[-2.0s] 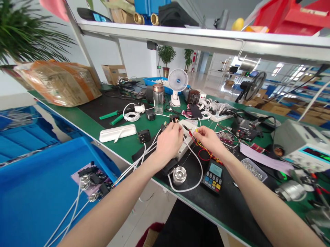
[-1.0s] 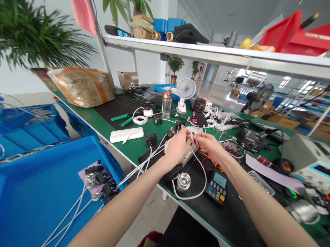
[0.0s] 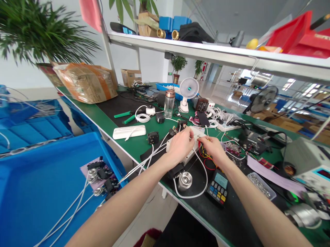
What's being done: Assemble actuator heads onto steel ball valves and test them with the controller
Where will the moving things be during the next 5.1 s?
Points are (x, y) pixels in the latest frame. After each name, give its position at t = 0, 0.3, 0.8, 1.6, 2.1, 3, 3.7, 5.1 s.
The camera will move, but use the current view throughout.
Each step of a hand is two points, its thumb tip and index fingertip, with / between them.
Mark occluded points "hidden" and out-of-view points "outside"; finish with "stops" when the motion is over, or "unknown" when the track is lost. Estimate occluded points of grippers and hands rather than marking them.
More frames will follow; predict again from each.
red and yellow clip test leads: (207, 158) (207, 158) (208, 158) (211, 159) (208, 158) (209, 165) (210, 166) (209, 161)
left hand: (196, 138)/(192, 136) (196, 137)/(192, 135) (195, 137)/(191, 134) (227, 209)/(228, 204) (221, 181)/(220, 175) (187, 136)/(182, 140) (184, 134)/(182, 135) (92, 223)/(94, 221)
right hand: (198, 137)/(199, 140) (199, 136)/(200, 140) (197, 140)/(199, 144) (205, 133)/(206, 137) (202, 136)/(203, 137) (188, 139)/(191, 139) (185, 141)/(187, 140) (180, 185)/(189, 179)

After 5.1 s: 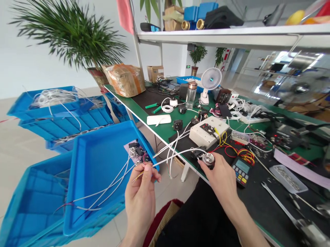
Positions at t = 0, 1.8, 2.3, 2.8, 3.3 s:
steel ball valve with black actuator and white cable: (207, 159) (110, 168) (114, 168) (118, 169) (118, 169)
black actuator head with green circuit board and white cable: (178, 125) (178, 125) (177, 124) (230, 184) (254, 206)
left hand: (149, 167)/(148, 168) (117, 164)/(114, 163) (179, 124)/(176, 120) (234, 198)/(244, 193) (235, 203)/(246, 195)

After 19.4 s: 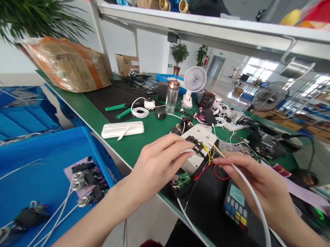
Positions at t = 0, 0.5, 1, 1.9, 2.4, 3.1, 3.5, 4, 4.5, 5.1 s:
black actuator head with green circuit board and white cable: (181, 183) (179, 176) (179, 177) stops
left hand: (187, 156)/(193, 149) (192, 147)/(199, 144) (195, 143)/(199, 140) (193, 137)/(194, 136) (192, 144)/(196, 141) (189, 143)/(193, 140) (189, 143)/(193, 139) (189, 143)/(193, 139) (196, 133)/(195, 139) (204, 132)/(205, 132)
right hand: (227, 171)/(220, 164) (213, 163)/(206, 159) (202, 148)/(202, 144) (199, 134)/(205, 131) (201, 135)/(204, 134) (199, 135)/(202, 134) (199, 136)/(202, 133) (198, 136)/(199, 133) (202, 136)/(202, 133) (204, 147)/(206, 148)

